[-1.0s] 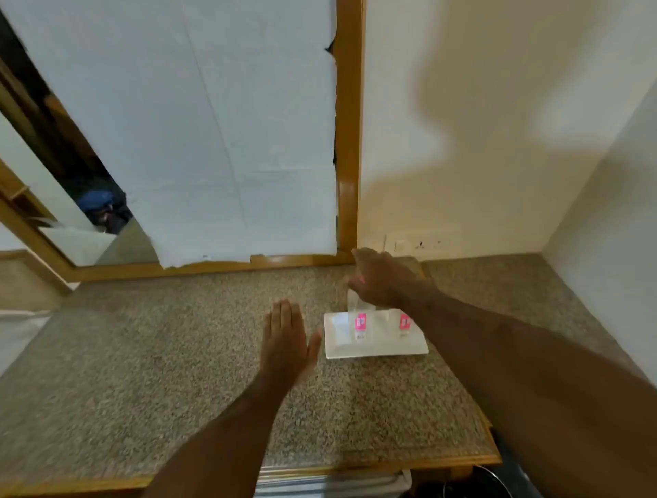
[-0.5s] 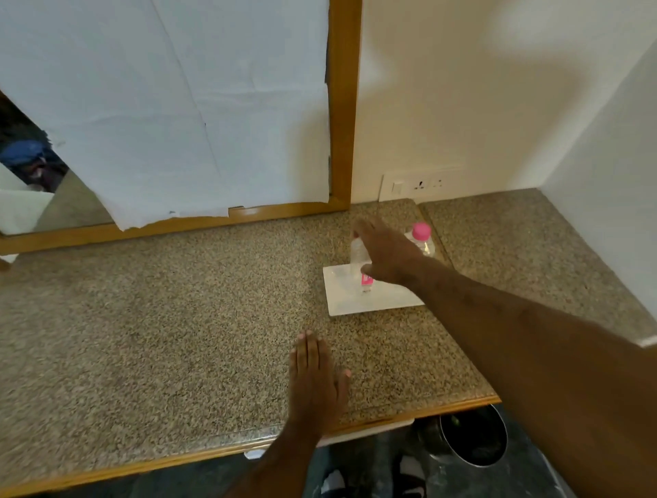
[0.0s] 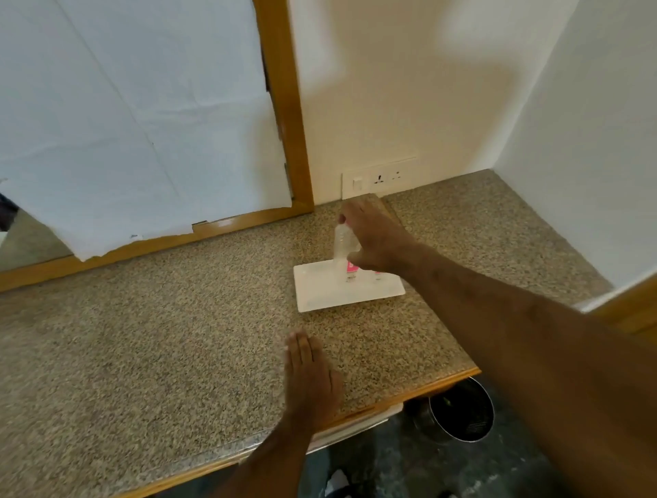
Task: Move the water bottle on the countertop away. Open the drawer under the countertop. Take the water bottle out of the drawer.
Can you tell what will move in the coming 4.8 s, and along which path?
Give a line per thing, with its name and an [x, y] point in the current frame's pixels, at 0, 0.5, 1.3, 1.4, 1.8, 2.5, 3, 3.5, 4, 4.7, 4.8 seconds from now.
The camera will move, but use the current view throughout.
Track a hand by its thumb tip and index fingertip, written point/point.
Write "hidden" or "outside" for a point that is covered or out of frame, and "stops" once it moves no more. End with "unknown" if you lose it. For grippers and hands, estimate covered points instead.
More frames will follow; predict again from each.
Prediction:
clear water bottle with pink cap: [347, 252] [425, 305] [472, 399] [465, 398] hidden hidden hidden hidden hidden [470, 426] [470, 426]
white mini fridge door: [351, 428] [351, 428] [351, 428] [351, 428] [351, 428] [351, 428] [334, 426] [339, 439] [365, 494] outside outside
left hand: [332, 367]/[309, 340] [409, 359]/[389, 328] [447, 336]/[424, 308] [446, 335]/[424, 306] [443, 335]/[425, 307] outside/[257, 474] [275, 482]/[263, 449] outside/[267, 481] outside [362, 463]/[366, 434] [369, 458]/[373, 434]
right hand: [352, 261]/[342, 225] [460, 308]/[447, 274] [496, 401]/[491, 372] [488, 402]/[484, 374] [479, 414]/[480, 396] [327, 462]/[332, 440] [312, 458]/[319, 432] [319, 482]/[321, 453] outside [400, 496]/[404, 497] [403, 492]/[408, 493]

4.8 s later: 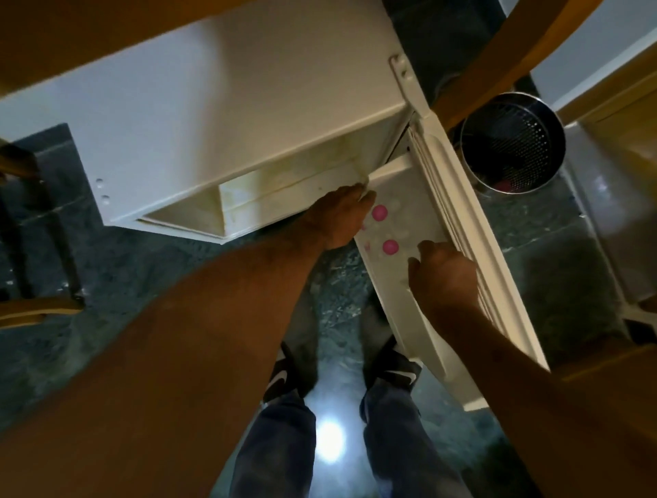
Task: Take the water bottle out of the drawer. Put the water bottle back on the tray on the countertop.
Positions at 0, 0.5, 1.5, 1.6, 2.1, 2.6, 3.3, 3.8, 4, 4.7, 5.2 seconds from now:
white mini fridge door: [452, 262] [452, 262] [452, 262] [452, 262] [452, 262] [337, 277] [252, 179] hidden hidden hidden hidden
clear water bottle with pink cap: [378, 216] [392, 201] [480, 108] [596, 64] [533, 190] [426, 246] [301, 332] hidden hidden hidden hidden
clear water bottle with pink cap: [386, 249] [392, 249] [567, 204] outside [544, 308] [459, 294] [471, 291] hidden hidden hidden hidden
left hand: [357, 223]/[365, 190] [373, 215]/[389, 202] [484, 103]/[487, 51] [571, 67]/[590, 1] [496, 201]/[532, 167] [413, 238]/[407, 221] [275, 185]/[257, 169] unknown
right hand: [415, 258]/[423, 260] [388, 257]/[392, 251] [627, 210]/[648, 165] outside [552, 315]/[555, 300] [474, 302]/[475, 280] [516, 202]/[475, 168] unknown

